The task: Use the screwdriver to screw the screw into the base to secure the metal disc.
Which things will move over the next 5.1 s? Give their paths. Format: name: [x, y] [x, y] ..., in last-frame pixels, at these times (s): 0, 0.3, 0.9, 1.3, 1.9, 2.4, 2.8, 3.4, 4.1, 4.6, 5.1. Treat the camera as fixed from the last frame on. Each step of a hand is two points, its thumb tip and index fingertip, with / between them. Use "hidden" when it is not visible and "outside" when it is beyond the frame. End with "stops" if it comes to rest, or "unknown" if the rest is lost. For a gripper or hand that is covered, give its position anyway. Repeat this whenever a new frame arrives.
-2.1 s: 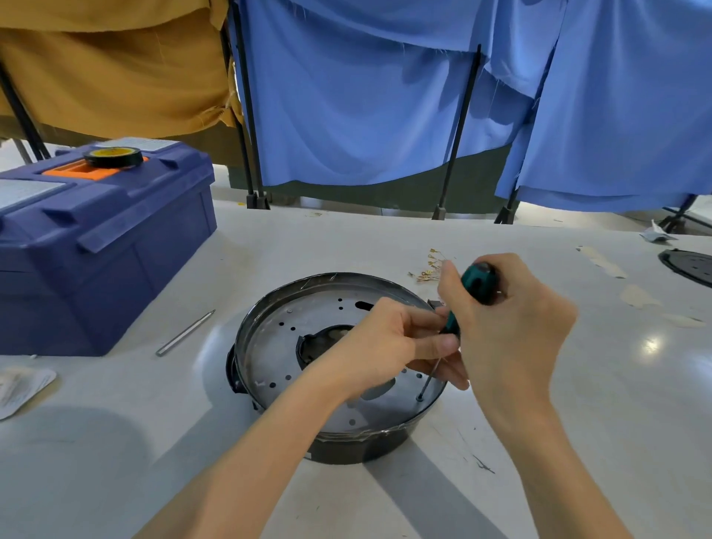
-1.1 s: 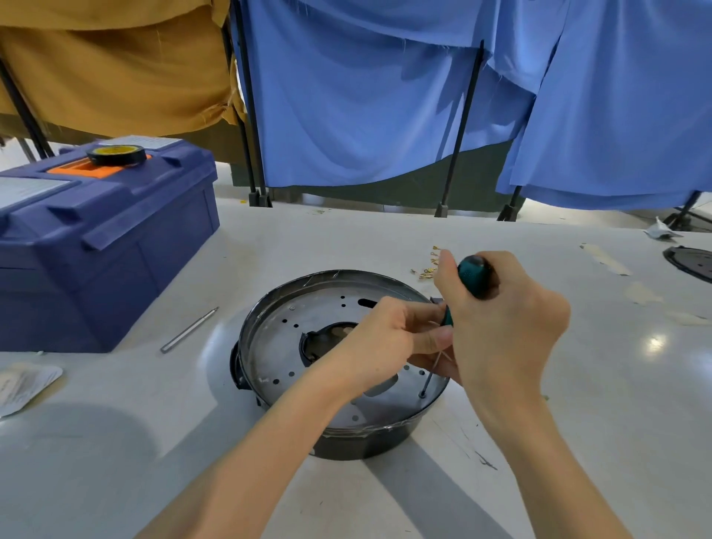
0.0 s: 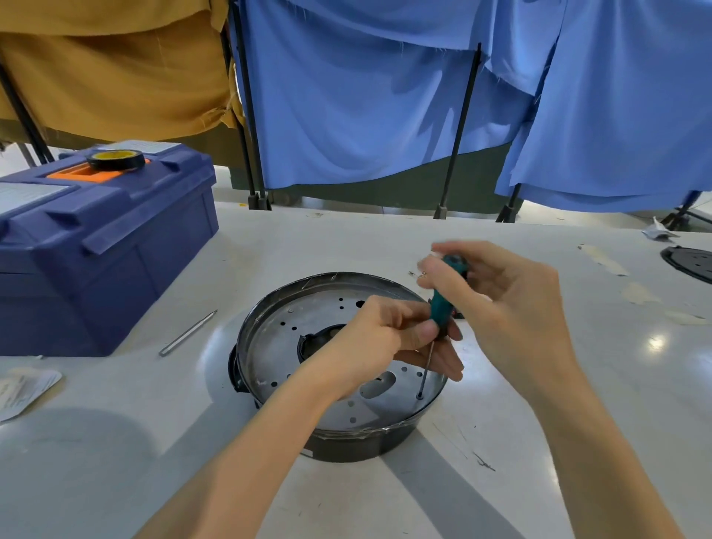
teal-handled screwdriver: [441, 313] [445, 317] [455, 320] [455, 318] [447, 319] [450, 315] [449, 319] [433, 314] [445, 317] [444, 315] [439, 317]
left hand: [437, 326]/[456, 337] [450, 332]/[462, 334] [446, 335]/[468, 342] [452, 336]/[472, 335] [443, 341]/[462, 336] [443, 336]/[463, 339] [445, 338]/[463, 338] [434, 319]/[456, 332] [443, 334]/[462, 327] stops
right hand: [430, 260]/[429, 252] [431, 262]/[442, 264] [428, 263]/[452, 276] [446, 249]/[461, 265] [423, 264]/[444, 276] [432, 259]/[441, 266] [429, 269]/[443, 275] [419, 270]/[430, 252] [433, 277]/[433, 267] [430, 281]/[439, 261] [423, 278]/[435, 260]

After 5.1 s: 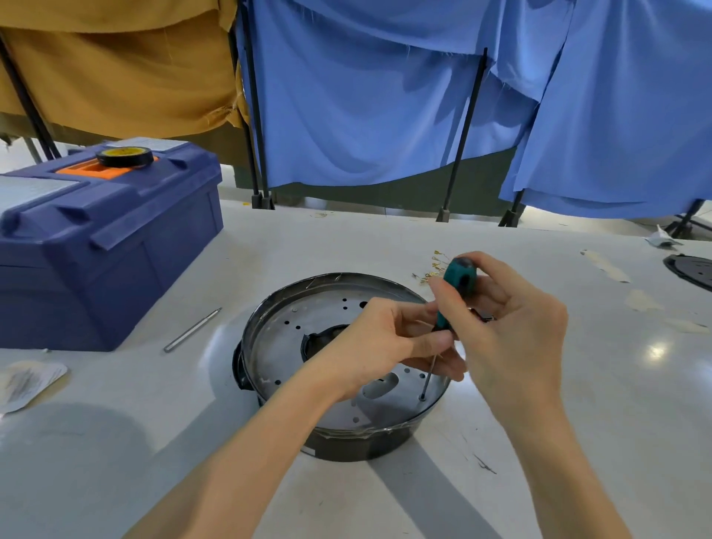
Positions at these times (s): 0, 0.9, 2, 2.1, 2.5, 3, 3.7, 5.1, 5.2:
teal-handled screwdriver: [444, 319] [561, 294] [487, 389] [488, 389] [486, 391] [481, 388] [503, 413] [467, 359] [466, 346]
round black base with metal disc: [345, 365] [345, 365] [346, 365] [346, 365] [348, 363] [347, 362] [339, 332] [326, 286] [324, 281]
left hand: [450, 335]/[466, 330] [423, 375]/[410, 367] [430, 389]/[389, 392] [430, 390]/[390, 392] [436, 379]/[406, 370] [430, 437]/[418, 387] [420, 346]/[402, 348] [364, 220]/[367, 228] [348, 211]/[353, 220]
right hand: [429, 279]/[442, 262] [583, 209]/[584, 213] [451, 346]/[447, 353] [450, 346]/[444, 350] [450, 347]/[445, 356] [449, 350]/[458, 356] [430, 391]/[439, 384] [421, 303]/[423, 304] [425, 283]/[422, 288]

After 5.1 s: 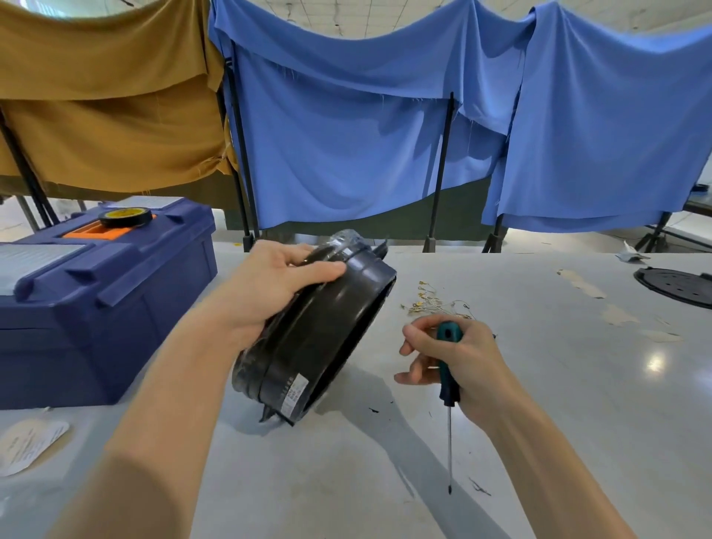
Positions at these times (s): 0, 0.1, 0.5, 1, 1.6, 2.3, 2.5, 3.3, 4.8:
teal-handled screwdriver: [448, 385] [445, 373] [412, 343] [390, 341] [386, 341] [444, 385] [467, 412] [475, 462] [471, 341]
round black base with metal disc: [315, 328] [313, 324] [309, 322] [309, 323] [317, 326] [350, 342] [335, 354] [336, 384] [337, 384]
left hand: [345, 266]/[349, 272] [331, 259]/[336, 266] [323, 258]/[332, 265] [330, 257]/[336, 266] [345, 263]/[352, 266] [404, 300]/[380, 309] [421, 338]/[400, 337] [418, 422]/[410, 408] [400, 419]/[414, 361]
right hand: [402, 335]/[405, 337] [404, 317]/[403, 321] [382, 283]/[381, 284] [372, 270]/[373, 282] [385, 275]/[372, 279] [413, 324]/[411, 319] [427, 356]/[425, 352] [429, 412]/[429, 400] [492, 280]/[491, 305]

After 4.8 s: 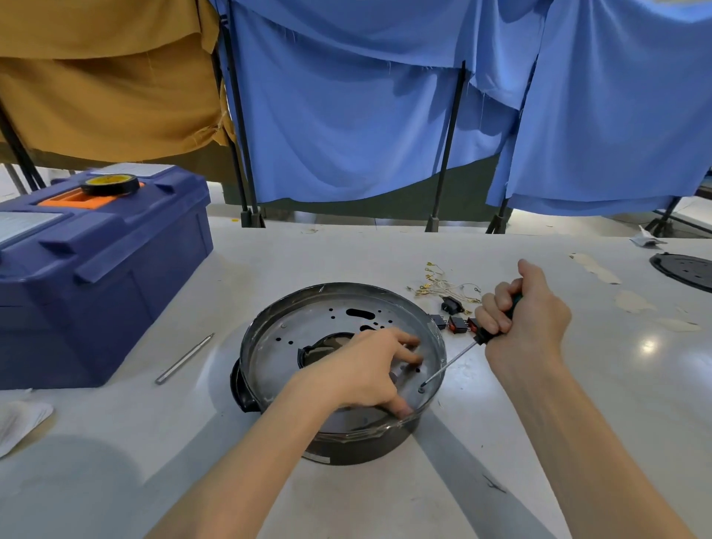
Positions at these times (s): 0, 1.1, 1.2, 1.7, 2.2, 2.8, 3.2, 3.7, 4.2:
teal-handled screwdriver: [489, 329] [463, 334] [460, 331] [417, 326] [441, 329] [452, 319] [444, 315] stops
left hand: [408, 410]/[424, 348] [410, 412]/[429, 352] [410, 412]/[431, 356] [413, 412]/[425, 369] [437, 366]/[436, 357] [437, 361]/[433, 366] [446, 358]/[439, 355] [452, 326]/[456, 305] [444, 325]/[451, 304]
right hand: [515, 263]/[516, 291] [487, 248]/[479, 298] [476, 258]/[459, 299] [428, 273]/[391, 271] [430, 263]/[441, 291] [429, 255]/[443, 274] [426, 281]/[433, 269] [417, 261]/[444, 270] [424, 261]/[447, 277]

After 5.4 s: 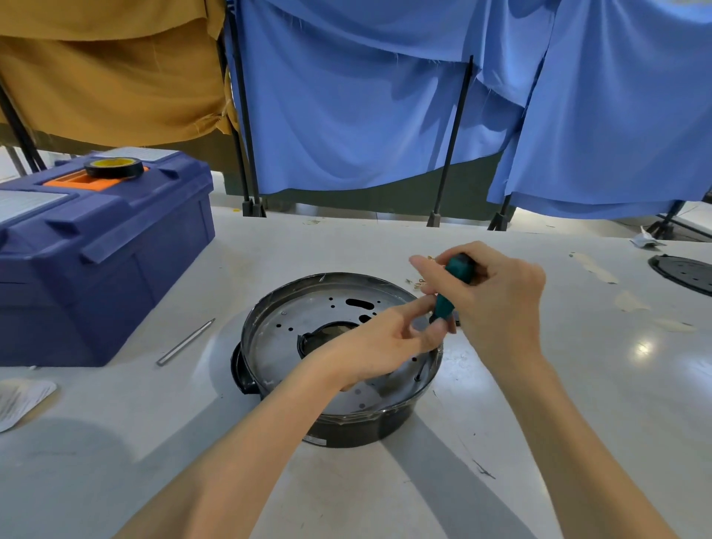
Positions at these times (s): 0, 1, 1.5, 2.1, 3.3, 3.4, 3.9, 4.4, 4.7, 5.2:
teal-handled screwdriver: [443, 307] [435, 306] [437, 303] [444, 305] [451, 306] [457, 299] [437, 301] [451, 308] [448, 305] [444, 307]
left hand: [449, 316]/[462, 305] [438, 318]/[454, 316] [435, 315]/[457, 310] [437, 309]/[455, 311] [460, 329]/[453, 306] [464, 318]/[459, 307] [449, 312]/[453, 293] [448, 319]/[463, 316] [455, 318]/[460, 307] [455, 323]/[459, 306]
right hand: [413, 260]/[433, 265] [407, 256]/[425, 261] [418, 247]/[420, 258] [436, 263]/[425, 236] [426, 256]/[445, 271] [430, 257]/[448, 274] [416, 272]/[433, 261] [436, 260]/[439, 271] [428, 262]/[437, 267] [426, 259]/[442, 263]

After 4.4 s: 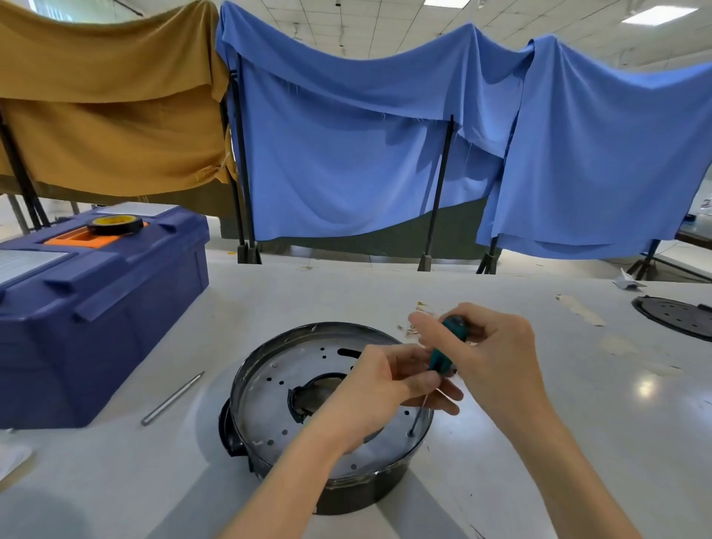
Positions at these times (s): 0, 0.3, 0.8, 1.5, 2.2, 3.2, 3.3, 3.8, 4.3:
teal-handled screwdriver: [438, 362] [435, 360] [431, 361] [424, 360] [428, 356] stops
left hand: [436, 373]/[451, 369] [443, 373]/[448, 361] [443, 377]/[447, 359] [415, 369]/[434, 365] [435, 368]/[441, 360] [434, 367]/[434, 358] [434, 369]/[438, 360] stops
right hand: [420, 318]/[425, 325] [413, 319]/[422, 322] [412, 315]/[428, 318] [419, 320]/[403, 300] [408, 313]/[420, 316] [412, 310]/[415, 309] [406, 307]/[424, 312] [415, 306]/[424, 319] [407, 314]/[417, 319]

